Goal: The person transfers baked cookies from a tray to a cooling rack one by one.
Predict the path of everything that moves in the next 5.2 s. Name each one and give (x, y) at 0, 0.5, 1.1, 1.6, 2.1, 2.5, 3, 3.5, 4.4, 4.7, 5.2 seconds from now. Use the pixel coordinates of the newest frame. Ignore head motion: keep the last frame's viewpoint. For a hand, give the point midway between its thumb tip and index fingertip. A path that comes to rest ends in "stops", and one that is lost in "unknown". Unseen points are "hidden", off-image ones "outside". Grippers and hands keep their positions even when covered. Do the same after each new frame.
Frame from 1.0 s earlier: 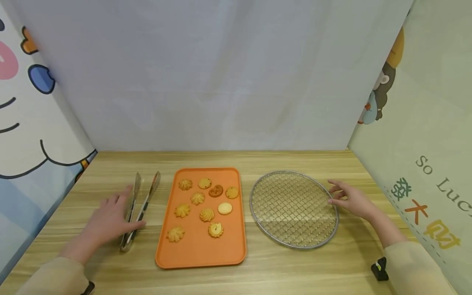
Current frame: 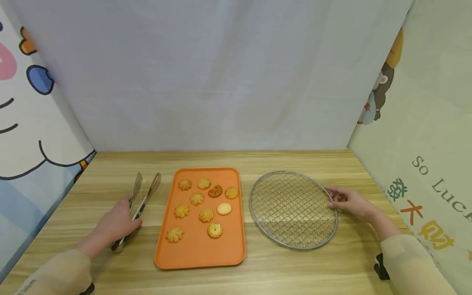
metal tongs: (137, 209) (134, 203) (128, 195) (121, 186) (122, 176) (132, 175) (147, 185) (162, 208) (171, 223) stops
left hand: (138, 204) (133, 204) (137, 193) (131, 182) (133, 174) (141, 175) (156, 186) (169, 207) (179, 222) stops

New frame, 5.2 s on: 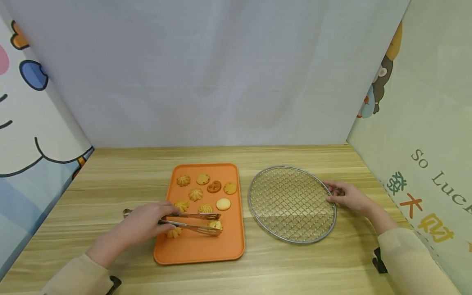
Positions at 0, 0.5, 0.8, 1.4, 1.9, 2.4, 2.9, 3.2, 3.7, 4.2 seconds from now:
metal tongs: (173, 219) (175, 214) (177, 206) (186, 190) (199, 177) (223, 170) (242, 166) (251, 167) (253, 172) (254, 175)
scalloped cookie with dark specks: (215, 226) (219, 220) (222, 211) (232, 191) (245, 176) (265, 172) (279, 167) (284, 170) (282, 176) (282, 180)
left hand: (179, 217) (182, 211) (185, 205) (192, 189) (205, 177) (226, 170) (242, 165) (250, 167) (252, 173) (253, 175)

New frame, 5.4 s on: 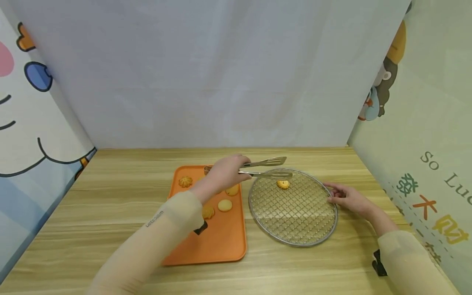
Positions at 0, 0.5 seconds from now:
metal tongs: (249, 169) (236, 168)
left hand: (248, 169) (237, 168)

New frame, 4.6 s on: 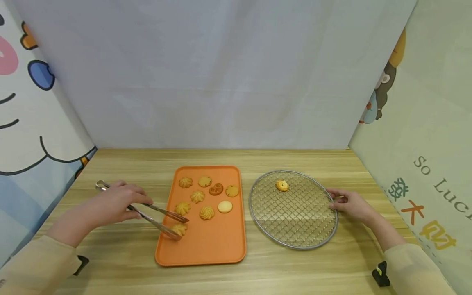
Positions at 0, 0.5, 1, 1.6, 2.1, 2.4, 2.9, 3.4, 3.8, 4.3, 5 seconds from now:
metal tongs: (142, 208) (146, 208) (144, 209) (147, 208) (152, 201) (155, 196) (160, 185) (168, 176) (172, 177) (164, 190) (163, 203)
star-shaped cookie: (178, 229) (183, 227) (183, 227) (184, 228) (189, 220) (193, 214) (202, 201) (216, 208) stops
left hand: (150, 208) (153, 207) (152, 208) (156, 209) (160, 202) (163, 198) (168, 186) (174, 178) (176, 178) (172, 190) (171, 202)

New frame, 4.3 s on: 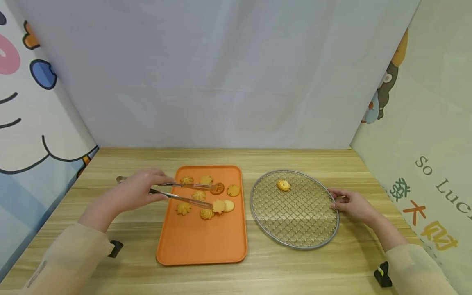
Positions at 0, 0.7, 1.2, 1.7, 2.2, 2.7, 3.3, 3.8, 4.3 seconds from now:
metal tongs: (165, 189) (165, 202) (165, 207) (164, 210) (162, 208) (158, 204) (159, 195) (170, 185) (183, 173)
ridged swirl cookie: (206, 213) (206, 213) (206, 213) (206, 213) (207, 212) (204, 202) (208, 190) (221, 179) (234, 167)
left hand: (173, 189) (172, 202) (172, 205) (171, 207) (170, 206) (166, 202) (167, 194) (178, 185) (190, 172)

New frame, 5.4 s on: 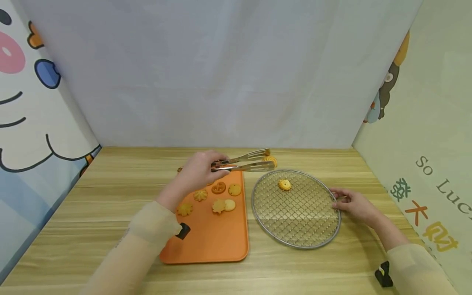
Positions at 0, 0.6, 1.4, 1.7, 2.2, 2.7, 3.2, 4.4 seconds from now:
metal tongs: (226, 166) (238, 171) (242, 179) (242, 181) (241, 180) (237, 174) (226, 168) (164, 172)
ridged swirl cookie: (270, 162) (275, 170) (274, 183) (273, 186) stops
left hand: (227, 165) (237, 171) (241, 181) (242, 181) (242, 180) (239, 173) (229, 168) (176, 170)

